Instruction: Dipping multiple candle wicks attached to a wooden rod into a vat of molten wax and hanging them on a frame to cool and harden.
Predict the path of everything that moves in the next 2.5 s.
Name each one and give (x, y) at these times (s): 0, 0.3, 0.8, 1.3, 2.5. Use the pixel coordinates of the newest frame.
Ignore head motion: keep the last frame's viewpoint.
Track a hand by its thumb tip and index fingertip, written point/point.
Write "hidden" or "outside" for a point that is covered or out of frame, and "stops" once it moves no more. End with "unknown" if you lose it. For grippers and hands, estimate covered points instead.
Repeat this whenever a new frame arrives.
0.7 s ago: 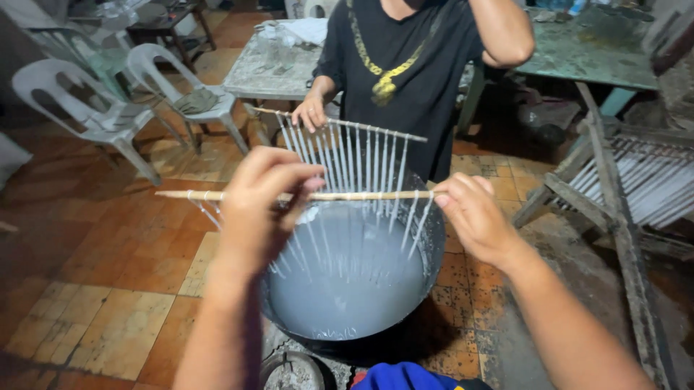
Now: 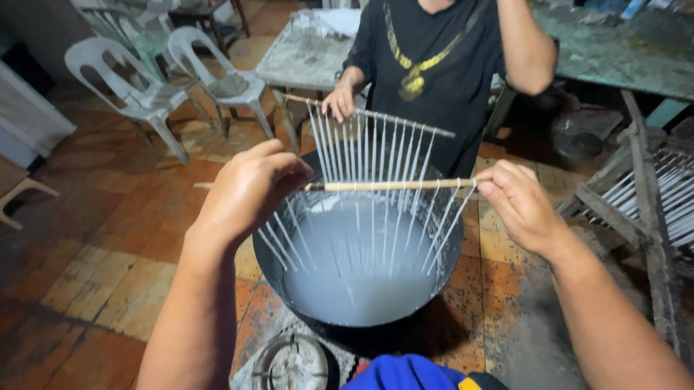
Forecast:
wooden rod with hanging candle wicks: (345, 186) (347, 194) (348, 201) (345, 199) (346, 208)
left hand: (308, 183)/(304, 182) (335, 193)/(332, 189) (340, 201)/(338, 200) (294, 201)/(296, 200) (322, 213)/(312, 207)
right hand: (483, 184)/(472, 188) (480, 189)/(472, 192) (479, 194)/(469, 197) (483, 192)/(471, 196) (519, 214)/(538, 194)

